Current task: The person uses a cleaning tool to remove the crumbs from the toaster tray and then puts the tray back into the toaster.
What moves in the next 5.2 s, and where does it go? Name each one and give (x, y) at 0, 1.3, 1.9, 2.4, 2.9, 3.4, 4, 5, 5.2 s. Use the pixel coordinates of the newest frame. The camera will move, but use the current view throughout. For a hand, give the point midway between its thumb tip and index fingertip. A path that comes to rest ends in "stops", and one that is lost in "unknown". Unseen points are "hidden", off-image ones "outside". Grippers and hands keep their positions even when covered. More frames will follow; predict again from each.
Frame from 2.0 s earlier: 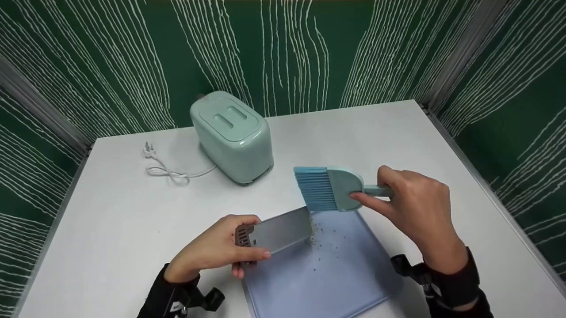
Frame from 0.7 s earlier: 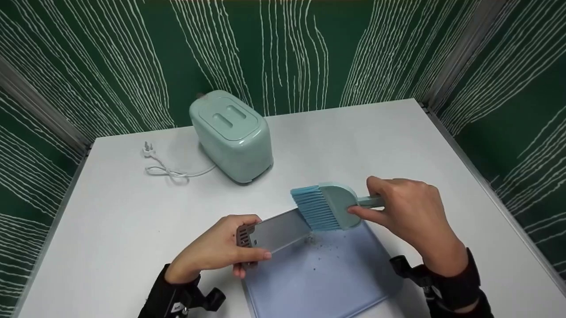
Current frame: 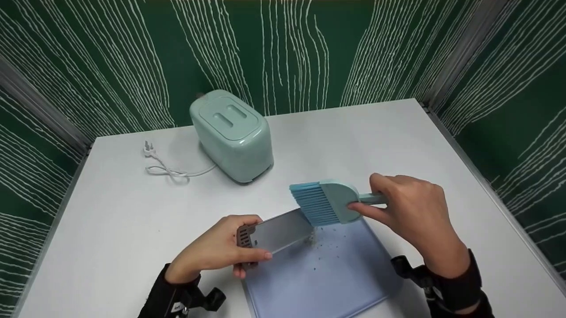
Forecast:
teal hand brush: (336, 203) (343, 205) (314, 217) (303, 227) (311, 221) (317, 216) (324, 212) (328, 196) (327, 197)
right hand: (379, 204) (386, 206) (359, 215) (346, 223) (355, 216) (363, 211) (372, 208) (375, 197) (374, 196)

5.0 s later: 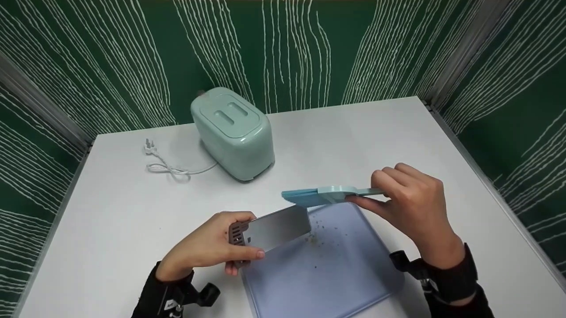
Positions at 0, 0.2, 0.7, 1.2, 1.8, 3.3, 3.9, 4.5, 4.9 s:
teal hand brush: (330, 194) (329, 195) (327, 204) (329, 209) (330, 203) (335, 203) (328, 208) (342, 206) (342, 193)

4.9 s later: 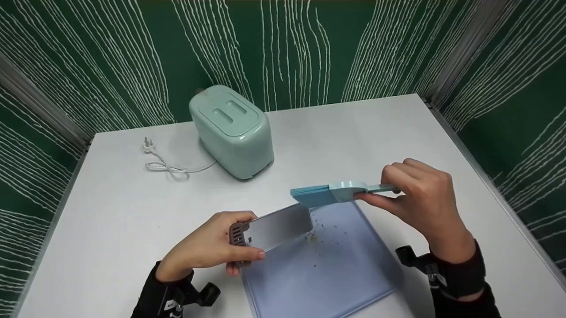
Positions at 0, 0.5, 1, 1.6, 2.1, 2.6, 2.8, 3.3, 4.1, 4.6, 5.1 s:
teal hand brush: (341, 192) (334, 194) (336, 193) (329, 201) (331, 205) (333, 211) (344, 203) (326, 212) (333, 196) (328, 206) (341, 191)
right hand: (388, 194) (382, 195) (385, 195) (375, 199) (376, 201) (375, 207) (382, 202) (368, 207) (382, 196) (377, 202) (388, 194)

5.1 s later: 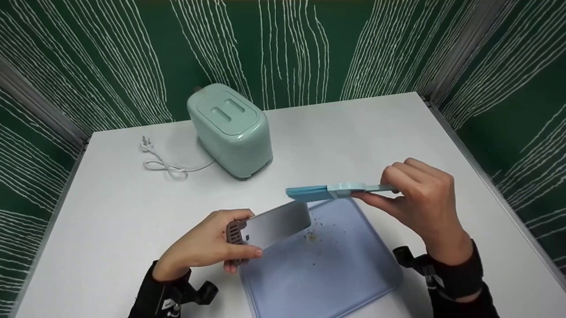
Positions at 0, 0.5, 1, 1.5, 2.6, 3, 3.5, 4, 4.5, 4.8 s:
teal hand brush: (340, 190) (324, 203) (339, 206) (328, 206) (331, 204) (325, 213) (359, 186) (376, 161) (385, 155) (388, 158)
right hand: (387, 193) (372, 198) (383, 204) (377, 201) (381, 199) (375, 206) (403, 189) (414, 171) (418, 167) (418, 170)

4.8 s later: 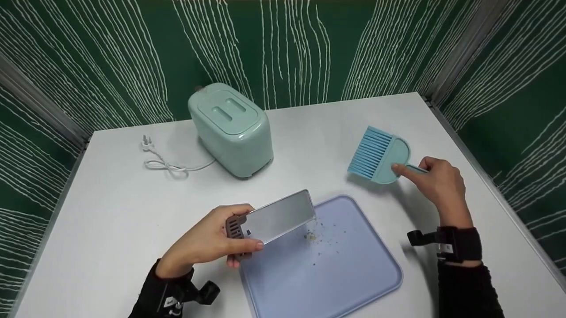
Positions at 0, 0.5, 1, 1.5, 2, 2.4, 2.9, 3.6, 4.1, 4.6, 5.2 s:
teal hand brush: (389, 159) (389, 168) (389, 173) stops
metal toaster crumb tray: (272, 218) (274, 213) (273, 207) (271, 204) (270, 200) (267, 189) (270, 186) (283, 188) (290, 190) (296, 191) (300, 187)
left hand: (274, 237) (277, 231) (275, 223) (276, 220) (276, 214) (274, 205) (280, 203) (297, 202) (303, 203) (310, 211) (303, 204)
right hand: (419, 171) (417, 180) (415, 182) (412, 184) (412, 182) (397, 172) (355, 178) (307, 205) (297, 214) (299, 213) (305, 206)

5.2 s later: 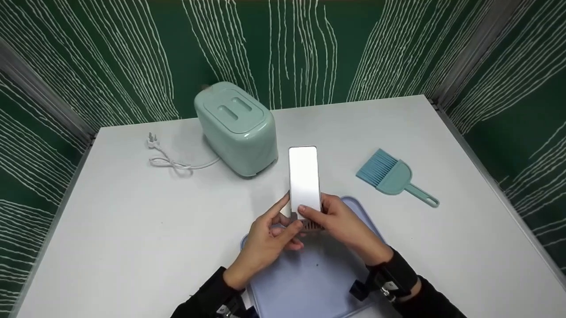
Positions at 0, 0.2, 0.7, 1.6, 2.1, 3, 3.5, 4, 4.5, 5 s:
metal toaster crumb tray: (304, 187) (303, 190) (303, 193) (299, 191) (291, 191) (282, 185) (278, 185) (276, 180) (274, 179) (271, 176)
left hand: (307, 204) (300, 198) (280, 184) (257, 138) (263, 130) stops
right hand: (309, 206) (309, 207) (312, 210) (314, 209) (308, 207) (300, 197) (293, 194) (291, 189) (292, 184) (291, 179)

